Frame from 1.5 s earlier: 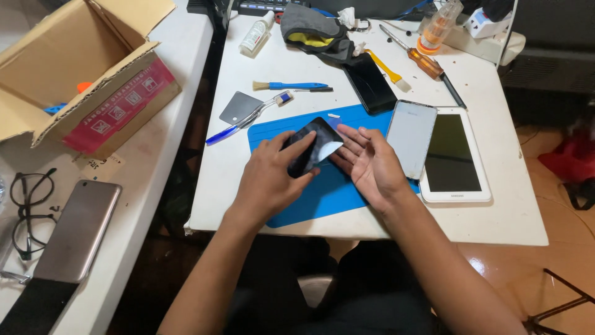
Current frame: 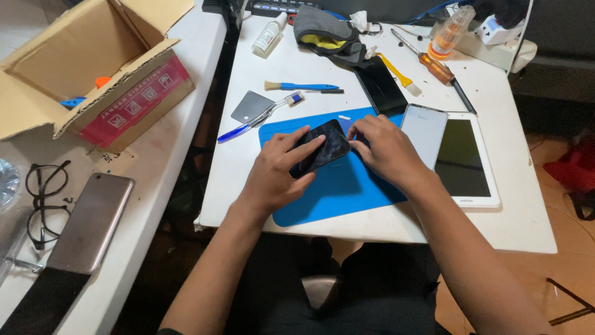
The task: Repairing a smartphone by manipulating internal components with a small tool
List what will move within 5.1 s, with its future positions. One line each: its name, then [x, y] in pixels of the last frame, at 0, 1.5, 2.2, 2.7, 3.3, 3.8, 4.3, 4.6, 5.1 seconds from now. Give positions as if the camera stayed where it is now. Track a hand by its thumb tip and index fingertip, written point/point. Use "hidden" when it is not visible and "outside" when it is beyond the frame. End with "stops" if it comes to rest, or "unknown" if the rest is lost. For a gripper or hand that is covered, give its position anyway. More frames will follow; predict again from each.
black smartphone with exposed internals: [318, 148] [302, 139] [298, 140] [311, 159] [323, 185] [315, 202] stops
black phone speaker cover: hidden hidden hidden [320, 117] [336, 146] [350, 187] [353, 192] stops
left hand: [314, 168]/[322, 136] [299, 157]/[302, 124] [299, 156]/[299, 124] [308, 155]/[326, 157] [323, 176]/[339, 176] [318, 195]/[320, 172] [283, 176]/[285, 164] [284, 152]/[290, 138] [285, 145]/[280, 146]
right hand: [352, 143]/[351, 138] [356, 128]/[338, 119] [368, 117]/[356, 106] [347, 142]/[344, 124] [343, 159]/[345, 139] [355, 212]/[350, 164] [354, 220]/[350, 173] stops

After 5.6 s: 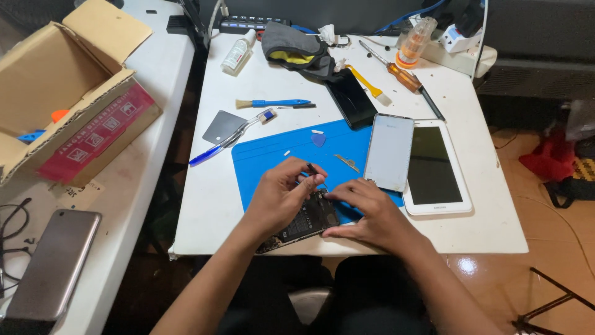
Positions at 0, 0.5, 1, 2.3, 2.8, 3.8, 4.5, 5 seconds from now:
small precision screwdriver: [314, 177] [322, 179] [319, 183] [310, 191] [310, 187] hidden hidden [315, 185]
left hand: [319, 176]/[325, 172] [322, 180]/[327, 173] [321, 181]/[331, 179] [319, 184]/[317, 193] [320, 185]/[315, 189] [324, 188]/[327, 185] [327, 189]/[326, 185] [322, 181]/[324, 174]
right hand: [323, 232]/[325, 197] [322, 232]/[329, 204] [349, 202]/[336, 195] [315, 190]/[316, 177] [316, 189]/[313, 176] [325, 182]/[311, 176] [320, 184]/[321, 174] [336, 178]/[329, 165]

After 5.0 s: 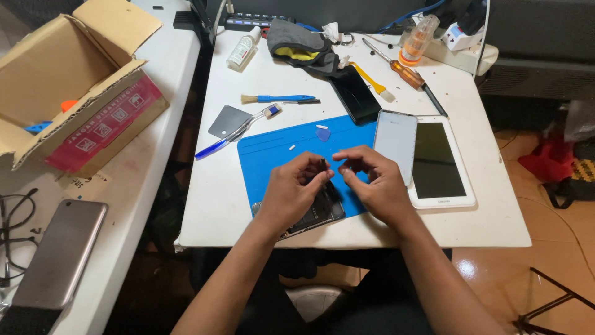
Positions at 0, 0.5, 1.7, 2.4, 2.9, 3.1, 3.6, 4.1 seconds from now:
black smartphone with exposed internals: [305, 211] [303, 211] [301, 188] [271, 182] stops
small precision screwdriver: [324, 171] [317, 163] [277, 178] [229, 170] [219, 176] [218, 176] [218, 178] hidden
left hand: [328, 172]/[330, 165] [321, 166]/[325, 158] [293, 180]/[273, 184] [255, 168]/[230, 180] [244, 172]/[222, 189] [244, 173]/[223, 190] [243, 172]/[224, 192] [248, 176]/[228, 192]
right hand: [342, 169]/[335, 156] [336, 220]/[324, 165] [352, 167]/[331, 176] [326, 200]/[331, 203] [342, 197]/[343, 198] [325, 198]/[329, 197] [327, 159]/[331, 161] [331, 166]/[326, 160]

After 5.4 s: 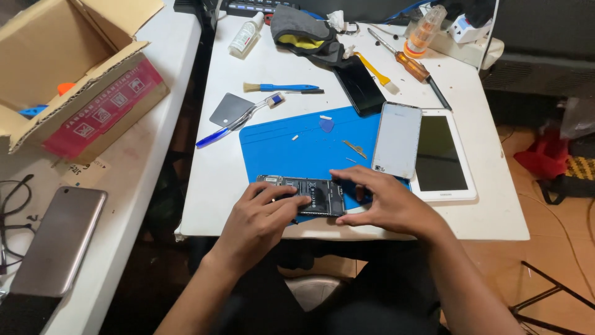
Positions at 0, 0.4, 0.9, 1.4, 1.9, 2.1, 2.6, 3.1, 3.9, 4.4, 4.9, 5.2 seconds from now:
small precision screwdriver: hidden [280, 204] [304, 212] [306, 211] [314, 210] [315, 212] hidden hidden hidden hidden hidden hidden
left hand: [295, 210]/[293, 215] [299, 195]/[302, 196] [313, 195]/[315, 192] [318, 203]/[317, 197] [309, 202]/[317, 195] [312, 199]/[319, 195] [310, 208]/[319, 205] [312, 204]/[320, 203] [311, 193]/[319, 183] [313, 189]/[318, 182] [313, 188]/[318, 182] [314, 184]/[319, 182]
right hand: [339, 225]/[330, 175] [335, 219]/[329, 172] [333, 218]/[329, 179] [330, 220]/[328, 180] [330, 217]/[330, 178] stops

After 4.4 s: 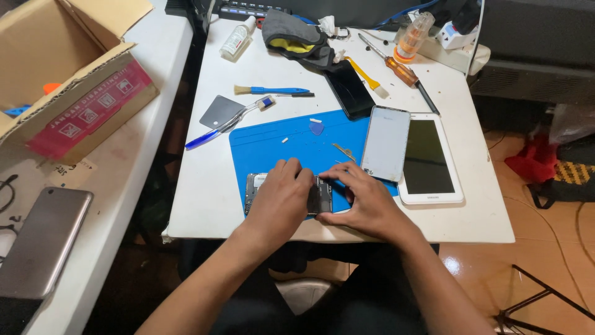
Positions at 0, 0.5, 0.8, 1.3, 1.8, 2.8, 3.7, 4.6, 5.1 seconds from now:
black smartphone with exposed internals: [288, 195] [288, 195] [288, 194] [287, 187] [282, 176] stops
small precision screwdriver: hidden hidden hidden hidden hidden [285, 211] [281, 207] [294, 219] [301, 223]
black phone speaker cover: [325, 196] [325, 196] [324, 195] [322, 194] [309, 197] stops
left hand: [302, 191]/[307, 184] [302, 190]/[308, 184] [303, 186]/[309, 184] [302, 182]/[307, 180] [275, 194]/[278, 188] [287, 215]/[284, 212] [287, 206]/[284, 207] [295, 217]/[290, 218] [299, 223]/[296, 223]
right hand: [321, 216]/[319, 176] [321, 217]/[321, 177] [321, 216]/[319, 176] [316, 213]/[318, 175] [301, 219]/[316, 177] [312, 214]/[318, 179] stops

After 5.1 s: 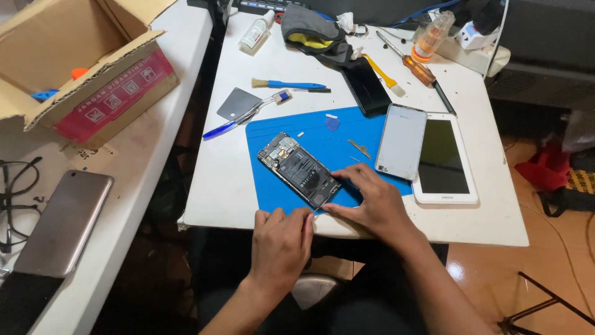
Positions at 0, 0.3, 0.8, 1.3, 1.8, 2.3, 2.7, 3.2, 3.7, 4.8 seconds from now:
small precision screwdriver: [314, 216] [314, 216] [300, 185] [318, 182] [321, 181] [321, 178] [323, 174] [326, 173] [332, 177] [309, 159]
black phone speaker cover: [325, 193] [325, 193] [325, 192] [333, 192] [332, 192] [332, 188] [331, 190] [331, 189] [340, 192] [359, 170]
left hand: [313, 216]/[310, 216] [314, 216]/[310, 214] [293, 188]/[294, 184] [313, 179]/[319, 181] [317, 179]/[320, 181] [318, 178]/[319, 179] [320, 172]/[319, 174] [317, 175]/[317, 173] [325, 181]/[327, 176] [307, 163]/[309, 159]
right hand: [325, 208]/[333, 174] [325, 208]/[332, 175] [311, 212]/[333, 173] [322, 213]/[336, 171] [322, 211]/[335, 170] [323, 208]/[336, 167] [325, 210]/[338, 170] [323, 207]/[338, 167] [326, 208]/[338, 167] [368, 179]/[373, 173]

